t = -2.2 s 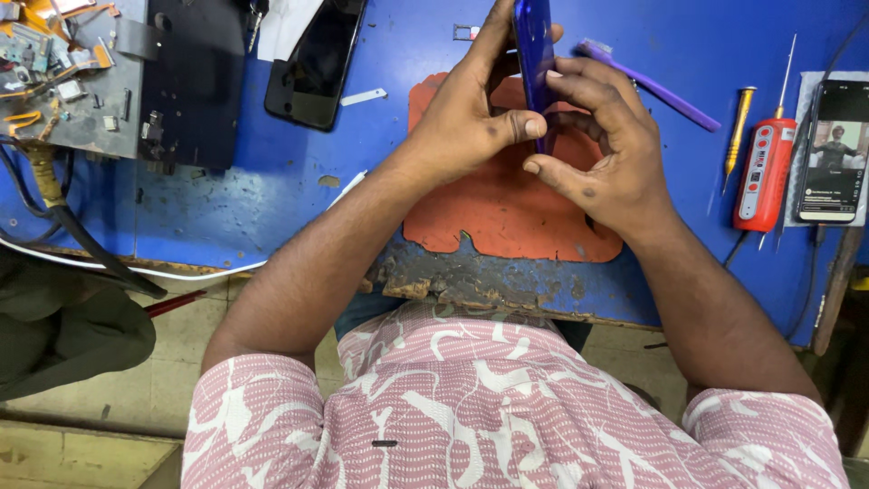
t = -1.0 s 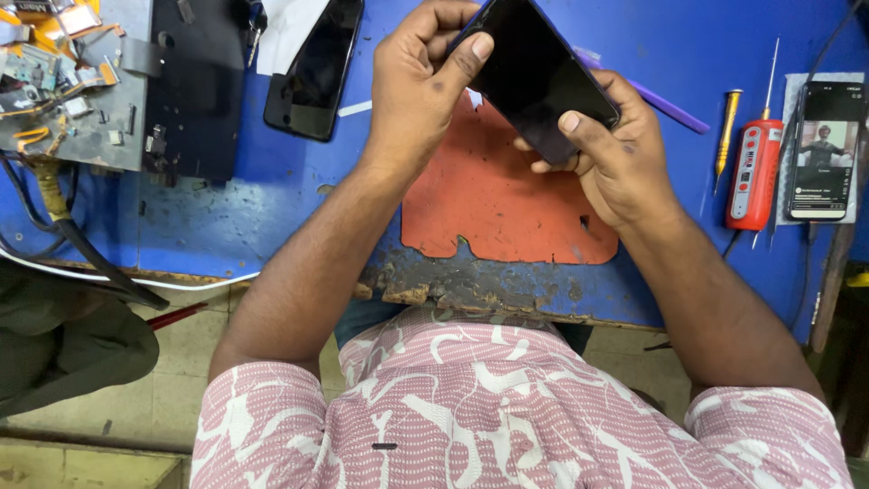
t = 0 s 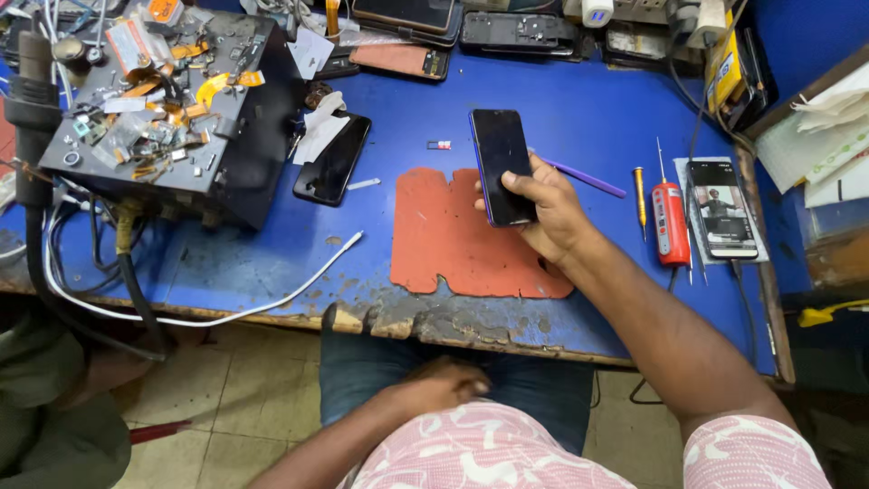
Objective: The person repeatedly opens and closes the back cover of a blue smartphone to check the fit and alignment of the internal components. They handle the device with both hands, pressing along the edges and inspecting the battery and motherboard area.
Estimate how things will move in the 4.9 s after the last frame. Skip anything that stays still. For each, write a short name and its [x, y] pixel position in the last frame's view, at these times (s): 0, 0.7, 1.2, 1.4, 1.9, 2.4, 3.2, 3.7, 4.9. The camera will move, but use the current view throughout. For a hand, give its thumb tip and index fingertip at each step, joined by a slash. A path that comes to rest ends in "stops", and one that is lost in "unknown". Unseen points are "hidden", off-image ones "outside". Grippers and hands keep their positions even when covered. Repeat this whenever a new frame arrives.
blue smartphone: [502, 166] [485, 175] [487, 174] [488, 176] [487, 170] [493, 162] [504, 165] [500, 173] [498, 185]
left hand: [484, 393]/[492, 389] [478, 409]/[478, 402] [473, 394]/[481, 393] [475, 404]/[482, 397] [475, 391]/[478, 387] [476, 383]/[482, 374] [452, 402]/[480, 395] [443, 139]/[440, 151] [468, 153]/[464, 150]
right hand: [505, 174]/[498, 151] [488, 191]/[481, 165] [488, 188]/[484, 155] [488, 189]/[487, 156] [487, 183]/[485, 155] [498, 172]/[496, 139] [503, 182]/[506, 148] [505, 172]/[493, 163] [510, 175]/[485, 158]

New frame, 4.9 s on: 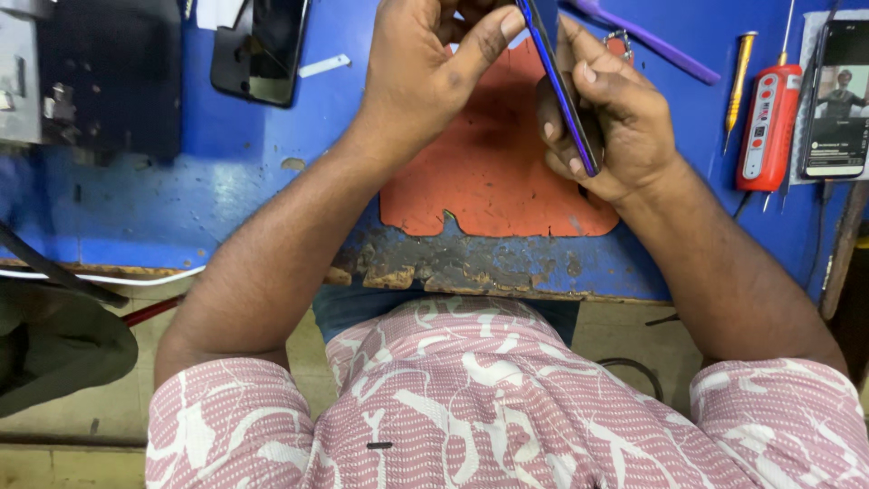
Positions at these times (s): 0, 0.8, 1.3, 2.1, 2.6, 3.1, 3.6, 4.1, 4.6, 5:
blue smartphone: [559, 79] [556, 86] [553, 78] [538, 64] [530, 58] [566, 16] [590, 19] [567, 25] [498, 39] [494, 39]
left hand: [517, 17]/[508, 7] [509, 20]/[507, 21] [498, 16]/[506, 25] [502, 21]/[499, 18] [500, 17]/outside outside outside/[514, 61] outside [497, 34]/outside outside
right hand: [586, 64]/[540, 15] [584, 68]/[546, 18] [565, 91]/[569, 1] [531, 111]/[561, 6] [526, 114]/[532, 34] [555, 91]/[558, 37] [565, 80]/[584, 8] [552, 86]/[557, 26] [504, 142]/[522, 48] [515, 126]/[526, 60]

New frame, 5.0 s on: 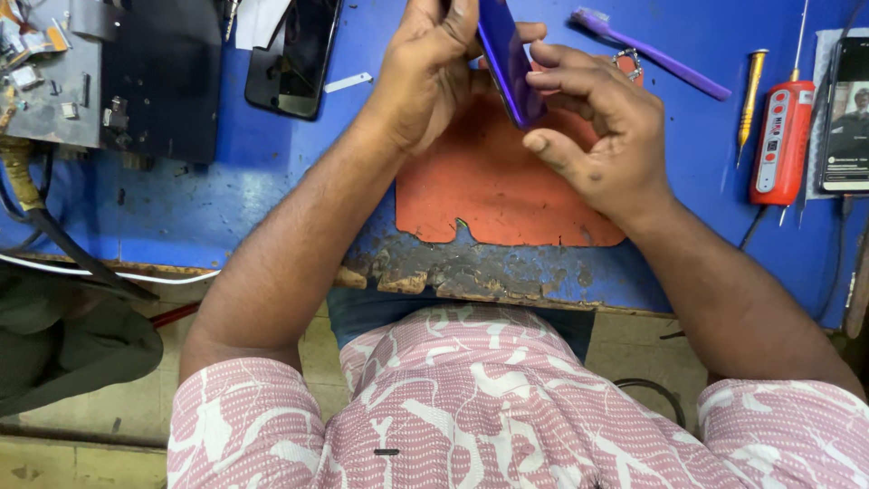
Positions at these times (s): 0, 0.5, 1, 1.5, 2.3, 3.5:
blue smartphone: [506, 52] [523, 40] [535, 44] [667, 22] [684, 34] [650, 49]
left hand: outside [524, 57]/outside [508, 48]/outside [468, 38]/outside [456, 51]/outside [460, 19]/outside
right hand: [525, 136]/[537, 72] [530, 133]/[563, 65] [550, 109]/[602, 43] [567, 107]/[698, 16] [563, 110]/[677, 21] [545, 134]/[650, 37]

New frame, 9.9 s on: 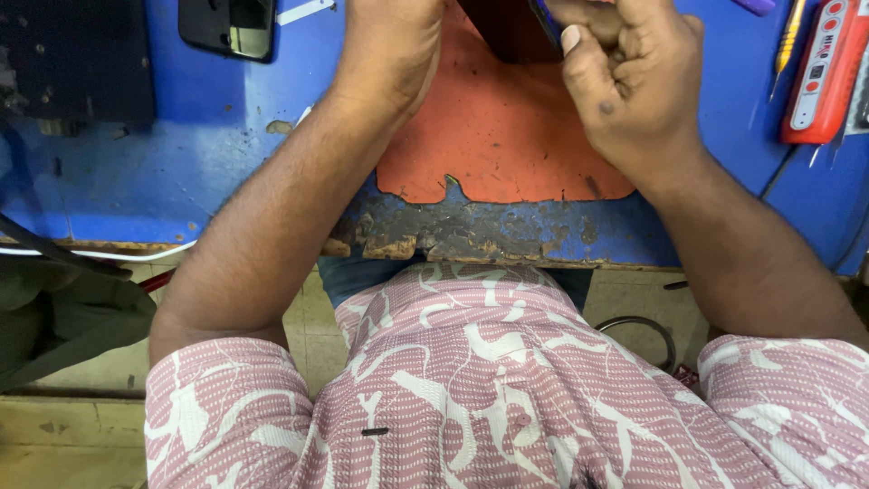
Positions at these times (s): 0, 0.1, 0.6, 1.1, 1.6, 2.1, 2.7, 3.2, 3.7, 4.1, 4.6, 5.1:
blue smartphone: [516, 19] [516, 20] [523, 24] [518, 25] [504, 10] [516, 24] [522, 31] [526, 29] [528, 21] [542, 16] [566, 28] [576, 27]
left hand: outside outside outside outside outside outside outside/[487, 5] outside/[515, 7] [575, 41]/outside [559, 52]/outside [545, 57]/outside [559, 68]/outside
right hand: [579, 31]/outside [574, 28]/[565, 2] [571, 33]/[564, 7] [571, 30]/[572, 7] [573, 40]/outside [566, 27]/outside [572, 27]/outside [588, 18]/outside outside outside [644, 47]/outside [654, 43]/outside

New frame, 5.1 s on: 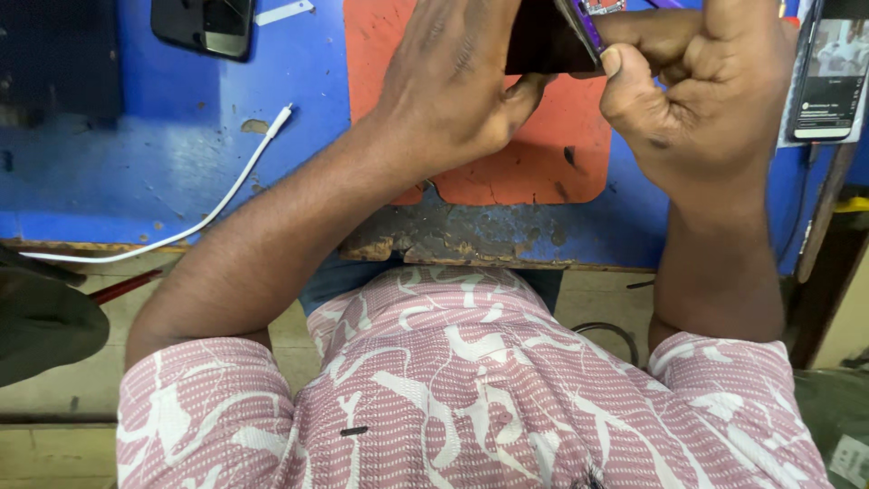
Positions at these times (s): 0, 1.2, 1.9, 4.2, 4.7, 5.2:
blue smartphone: [553, 37] [564, 63] [569, 76] [489, 8] [487, 26] [484, 35]
left hand: [536, 75]/outside [518, 73]/outside [565, 74]/outside unknown
right hand: [621, 54]/outside [628, 67]/[652, 7] [623, 54]/outside [557, 40]/outside [541, 37]/outside [535, 26]/outside

